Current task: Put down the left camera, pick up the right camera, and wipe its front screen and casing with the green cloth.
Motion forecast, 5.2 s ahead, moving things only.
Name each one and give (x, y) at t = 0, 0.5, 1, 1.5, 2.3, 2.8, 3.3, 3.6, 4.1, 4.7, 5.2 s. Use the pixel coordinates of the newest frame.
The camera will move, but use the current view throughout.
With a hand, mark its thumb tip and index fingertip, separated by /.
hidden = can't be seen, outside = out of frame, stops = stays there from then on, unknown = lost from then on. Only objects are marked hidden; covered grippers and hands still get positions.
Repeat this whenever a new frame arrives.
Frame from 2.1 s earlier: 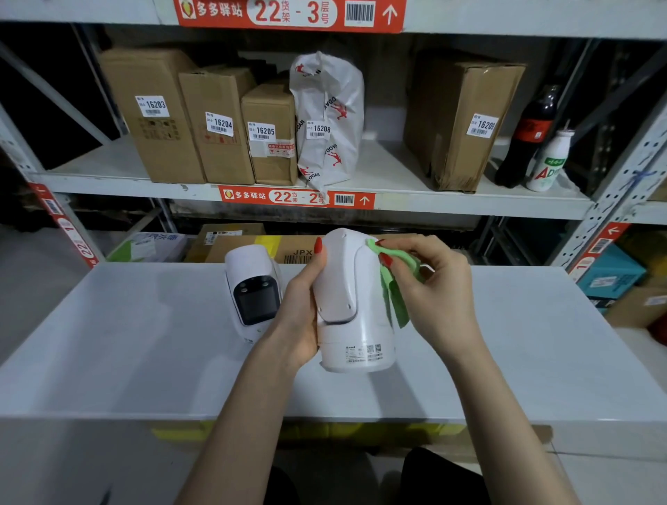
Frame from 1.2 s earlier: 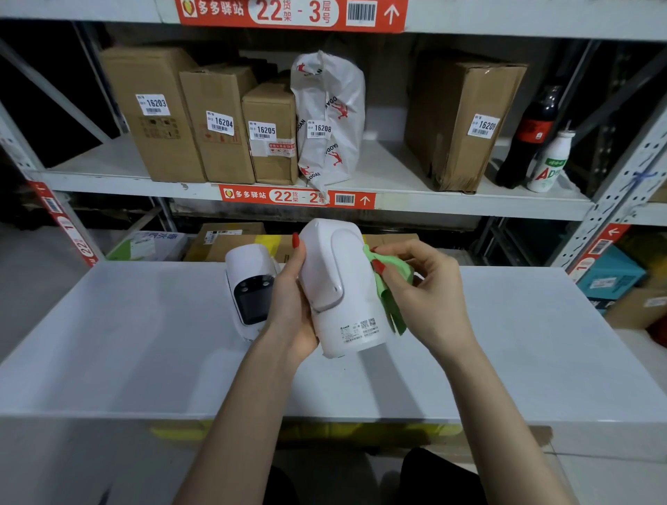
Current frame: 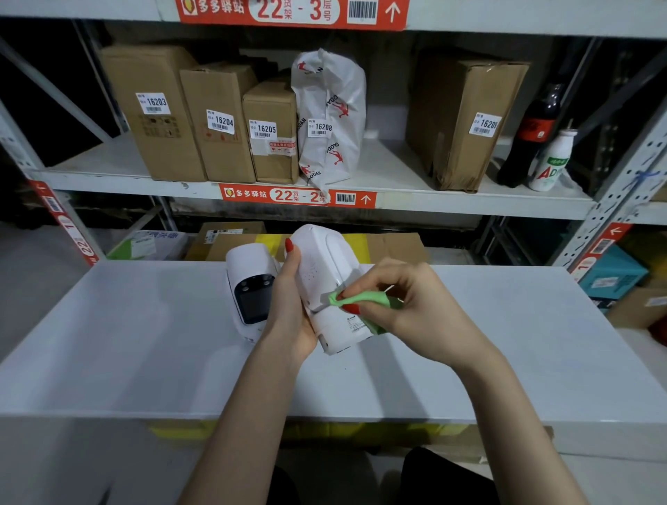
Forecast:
white security camera with screen: (331, 287) (323, 284) (325, 284) (330, 284) (333, 280) (350, 284) (342, 281) (330, 274) (339, 271) (339, 286) (333, 282)
green cloth: (370, 302) (379, 289) (382, 287) (393, 282) (397, 284) (398, 277) (399, 285) (399, 295) (408, 274) (380, 287) (377, 304)
left hand: (296, 244)/(331, 255) (282, 244)/(315, 252) (287, 247)/(318, 255) (288, 246)/(322, 253) (286, 240)/(323, 244) (306, 236)/(351, 249) (298, 234)/(339, 243) (281, 231)/(317, 233) (296, 244)/(334, 242) (318, 280)/(356, 268) (314, 282)/(352, 270)
right hand: (349, 306)/(339, 296) (354, 290)/(348, 281) (362, 286)/(350, 275) (374, 274)/(366, 269) (376, 265)/(371, 259) (385, 255)/(381, 246) (382, 265)/(378, 263) (384, 273)/(375, 273) (406, 242)/(405, 237) (371, 278)/(359, 269) (362, 288)/(355, 281)

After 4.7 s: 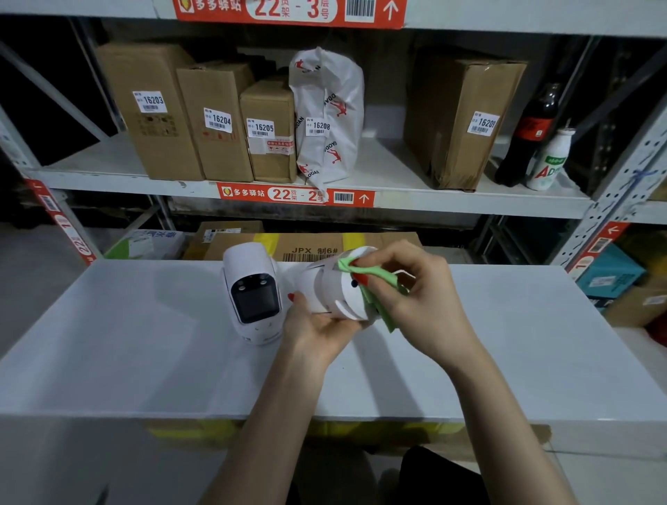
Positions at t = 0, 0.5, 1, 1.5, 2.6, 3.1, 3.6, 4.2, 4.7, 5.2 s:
green cloth: (377, 286) (374, 303) (378, 306) (388, 309) (399, 294) (396, 286) (389, 286) (386, 304) (389, 317) (395, 323)
left hand: (315, 279)/(354, 267) (312, 281)/(349, 269) (322, 280)/(347, 268) (322, 279)/(347, 264) (315, 278)/(351, 272) (313, 278)/(356, 281) (313, 276)/(357, 280) (304, 280)/(355, 286) (304, 281)/(354, 288) (302, 284)/(353, 292)
right hand: (368, 277)/(356, 268) (359, 287)/(352, 280) (362, 287)/(355, 283) (378, 281)/(369, 277) (392, 275)/(379, 269) (393, 264)/(385, 258) (378, 268)/(374, 264) (373, 284)/(363, 281) (372, 289)/(368, 289) (377, 296)/(372, 297)

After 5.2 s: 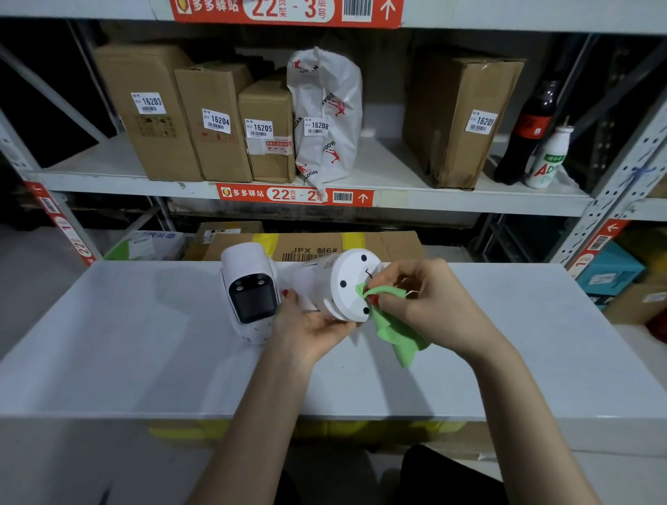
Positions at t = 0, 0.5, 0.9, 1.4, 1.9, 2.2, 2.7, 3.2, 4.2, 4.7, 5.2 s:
white security camera with screen: (339, 284) (344, 290) (340, 287) (343, 282) (351, 275) (357, 274) (340, 266) (340, 265) (349, 267) stops
green cloth: (394, 322) (413, 278) (396, 288) (390, 279) (401, 271) (405, 270) (396, 271) (386, 273) (373, 294) (373, 296) (393, 279)
left hand: (301, 283)/(351, 292) (300, 268)/(346, 273) (311, 244)/(334, 263) (320, 249)/(334, 271) (318, 243)/(329, 259) (340, 249)/(332, 248) (322, 242)/(311, 233) (348, 243)/(305, 217) (363, 264)/(320, 217) stops
right hand: (375, 295)/(370, 296) (416, 244)/(408, 239) (385, 274)/(369, 269) (346, 286)/(362, 276) (348, 285)/(373, 274) (353, 277)/(379, 277) (388, 260)/(395, 292) (371, 269)/(361, 258) (357, 290)/(344, 289) (357, 292)/(345, 292) (389, 278)/(379, 270)

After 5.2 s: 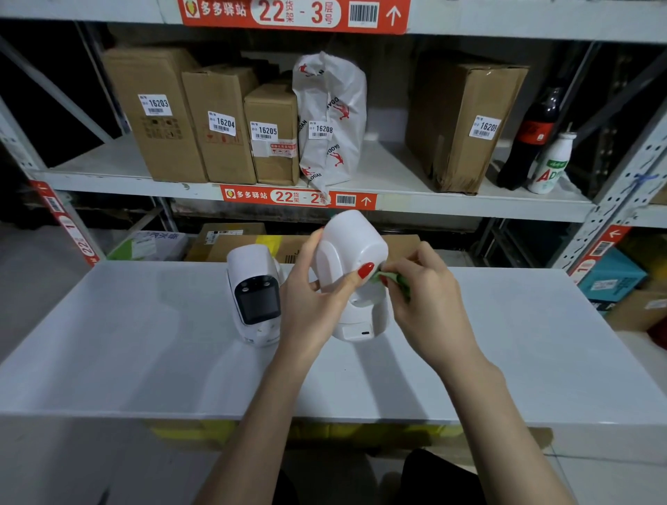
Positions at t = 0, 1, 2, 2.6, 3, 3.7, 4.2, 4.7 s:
white security camera with screen: (352, 274) (347, 273) (348, 264) (340, 267) (332, 275) (343, 264) (337, 261) (343, 272)
green cloth: (397, 282) (381, 298) (400, 280) (391, 278) (386, 333) (389, 272) (378, 260) (392, 312)
left hand: (367, 265)/(326, 223) (359, 259)/(318, 223) (330, 235)/(319, 226) (290, 236)/(327, 239) (286, 241)/(335, 252) (300, 241)/(346, 246) (322, 237)/(343, 243) (312, 241)/(346, 248)
right hand: (393, 281)/(383, 273) (366, 296)/(352, 296) (349, 297)/(370, 272) (338, 316)/(365, 274) (345, 280)/(344, 306) (334, 297)/(372, 282) (331, 305)/(370, 261) (343, 289)/(360, 285)

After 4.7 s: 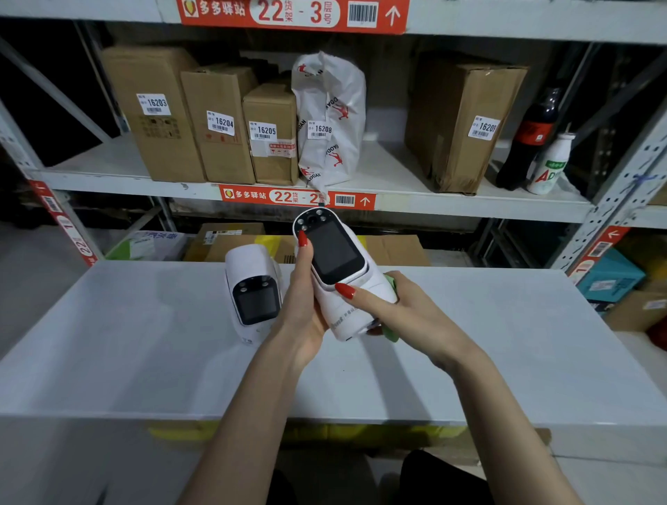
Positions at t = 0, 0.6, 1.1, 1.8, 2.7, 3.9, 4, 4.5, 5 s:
white security camera with screen: (342, 272) (354, 275) (355, 270) (349, 265) (355, 271) (357, 276) (354, 274) (345, 271) (334, 268)
green cloth: (391, 312) (404, 277) (390, 284) (371, 295) (362, 297) (375, 299) (376, 300) (377, 297) (380, 294)
left hand: (311, 241)/(345, 248) (328, 246)/(348, 259) (349, 250)/(320, 228) (357, 257)/(315, 216) (365, 268)/(329, 220) (368, 268)/(333, 224) (365, 265)/(329, 222) (352, 258)/(318, 224) (331, 247)/(300, 227)
right hand: (342, 289)/(359, 285) (361, 292)/(372, 280) (394, 256)/(379, 290) (360, 293)/(339, 282) (378, 300)/(358, 287) (374, 296)/(358, 293) (366, 300)/(353, 297) (370, 299)/(354, 293) (374, 296)/(358, 286)

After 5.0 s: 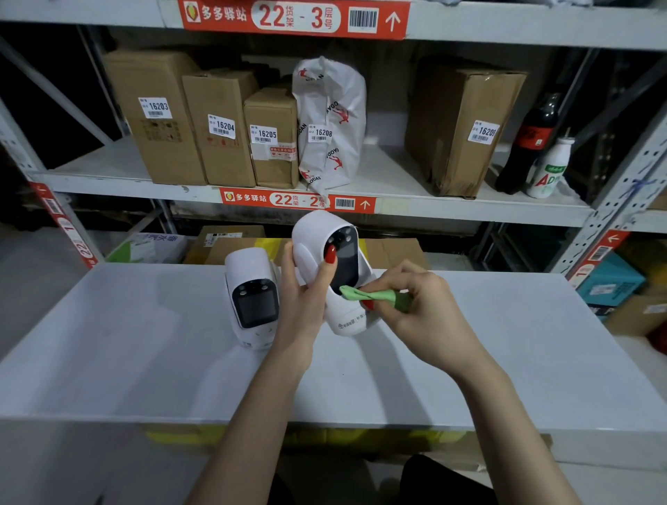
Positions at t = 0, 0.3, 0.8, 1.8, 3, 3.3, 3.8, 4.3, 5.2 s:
white security camera with screen: (333, 272) (334, 271) (348, 274) (345, 271) (343, 276) (350, 274) (363, 284) (367, 279) (368, 275)
green cloth: (379, 298) (393, 285) (411, 272) (385, 262) (393, 270) (404, 276) (411, 272) (418, 281) (420, 260)
left hand: (331, 251)/(299, 231) (329, 250)/(300, 235) (324, 246)/(328, 241) (316, 251)/(337, 264) (328, 274)/(348, 269) (335, 275)/(370, 279) (323, 250)/(362, 265) (358, 253)/(355, 248) (358, 308)/(362, 246)
right hand: (373, 300)/(357, 289) (385, 287)/(368, 278) (410, 272)/(403, 280) (347, 319)/(372, 263) (382, 268)/(381, 258) (397, 260)/(395, 256) (415, 266)/(407, 261) (414, 283)/(390, 266) (414, 255)/(402, 240)

